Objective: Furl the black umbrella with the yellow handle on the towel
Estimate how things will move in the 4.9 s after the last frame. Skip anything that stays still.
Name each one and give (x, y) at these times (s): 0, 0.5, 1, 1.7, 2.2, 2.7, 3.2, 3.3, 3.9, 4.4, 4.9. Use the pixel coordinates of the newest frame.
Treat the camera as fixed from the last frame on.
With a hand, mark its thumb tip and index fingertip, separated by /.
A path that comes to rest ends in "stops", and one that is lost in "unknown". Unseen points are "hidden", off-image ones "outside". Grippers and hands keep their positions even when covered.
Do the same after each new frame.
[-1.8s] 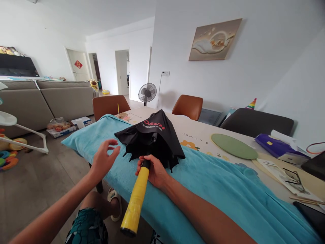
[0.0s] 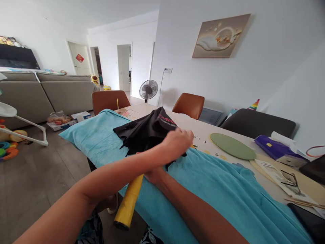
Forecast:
black umbrella with yellow handle: (146, 138) (148, 139) (153, 137) (152, 138) (149, 140) stops
left hand: (183, 139)/(184, 137) (177, 140)/(176, 133) (156, 138)/(157, 134) (155, 139)/(155, 129) (140, 137)/(146, 135) (142, 135)/(151, 123) (142, 139)/(153, 139) (140, 140)/(151, 140) (139, 144)/(150, 141) (136, 142)/(144, 141) (133, 146)/(136, 137)

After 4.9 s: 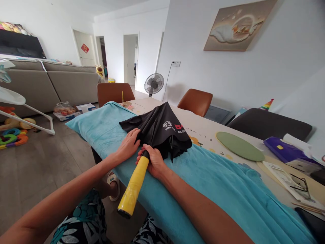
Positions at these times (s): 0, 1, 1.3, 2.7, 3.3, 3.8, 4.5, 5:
black umbrella with yellow handle: (154, 137) (154, 130) (155, 137) (158, 134) (159, 134) (156, 138) (153, 136) (152, 138)
left hand: (139, 140)/(141, 131) (177, 136)/(180, 135) (157, 106)/(158, 104) (150, 138)/(163, 140) (152, 143)/(165, 143) (153, 140)/(165, 143) (170, 126)/(176, 125) (125, 123)/(127, 123)
right hand: (144, 145)/(143, 148) (145, 145)/(144, 150) (144, 144)/(143, 149) (148, 147)/(149, 151) (153, 151)/(154, 153) (148, 156)/(150, 159) (148, 157)/(149, 160) (147, 157)/(149, 157)

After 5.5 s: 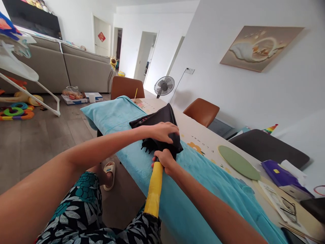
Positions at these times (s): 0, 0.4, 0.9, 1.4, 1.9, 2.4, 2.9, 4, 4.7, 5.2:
black umbrella with yellow handle: (160, 141) (169, 137) (161, 137) (161, 137) (160, 136) (161, 136) (163, 140) stops
left hand: (170, 140)/(179, 135) (182, 127)/(188, 129) (159, 145)/(171, 145) (161, 144)/(171, 143) (157, 145)/(170, 141) (158, 147)/(169, 145) (149, 142)/(163, 141) (185, 148)/(187, 148) (148, 112)/(155, 113) (136, 134)/(140, 134)
right hand: (153, 154)/(156, 151) (175, 147)/(175, 141) (159, 161)/(163, 163) (161, 157)/(160, 159) (165, 152)/(159, 155) (160, 155)/(161, 157) (158, 159)/(160, 162) (159, 161)/(161, 165) (157, 160)/(161, 163) (158, 161)/(164, 162)

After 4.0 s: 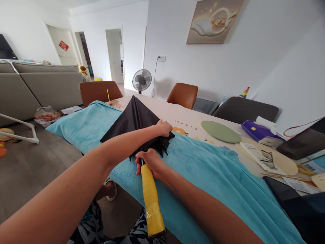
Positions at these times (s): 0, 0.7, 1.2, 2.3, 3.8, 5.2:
left hand: (166, 134)/(169, 134) (115, 110)/(122, 109) (110, 136)/(116, 135) (137, 142)/(149, 141) (138, 142)/(147, 138) (138, 154)/(142, 152)
right hand: (137, 156)/(139, 159) (136, 155)/(139, 157) (137, 156)/(142, 155) (135, 155)/(138, 156) (137, 152)/(140, 153) (146, 142)/(149, 144)

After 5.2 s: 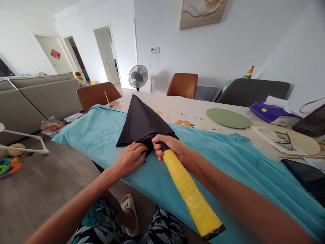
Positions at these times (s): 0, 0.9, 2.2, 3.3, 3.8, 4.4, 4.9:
black umbrella with yellow handle: (147, 131) (149, 135) (140, 141) (144, 143) (141, 141) stops
left hand: (145, 154)/(149, 152) (148, 131)/(150, 132) (94, 150)/(93, 145) (159, 132)/(163, 129) (108, 139)/(109, 126) (127, 144)/(130, 127) (130, 154)/(148, 150)
right hand: (152, 141)/(155, 143) (141, 157)/(143, 160) (136, 170)/(140, 172) (135, 168)/(139, 173) (134, 170)/(139, 174) (134, 170)/(139, 172) (133, 172)/(138, 171)

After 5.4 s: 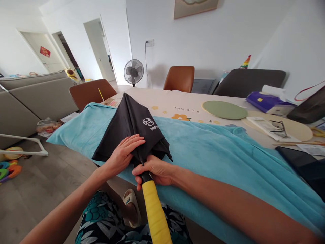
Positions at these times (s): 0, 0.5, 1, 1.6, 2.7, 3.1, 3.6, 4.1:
black umbrella with yellow handle: (136, 137) (135, 137) (140, 135) (139, 136) (144, 134) (145, 134) (142, 133) (142, 131)
left hand: (127, 153)/(145, 142) (124, 158)/(143, 144) (133, 154)/(146, 138) (135, 152)/(132, 155) (147, 142)/(159, 138) (141, 143)/(152, 139) (141, 146)/(149, 143) (141, 142)/(148, 137)
right hand: (133, 174)/(134, 170) (133, 162)/(135, 168) (145, 166)/(148, 165) unknown

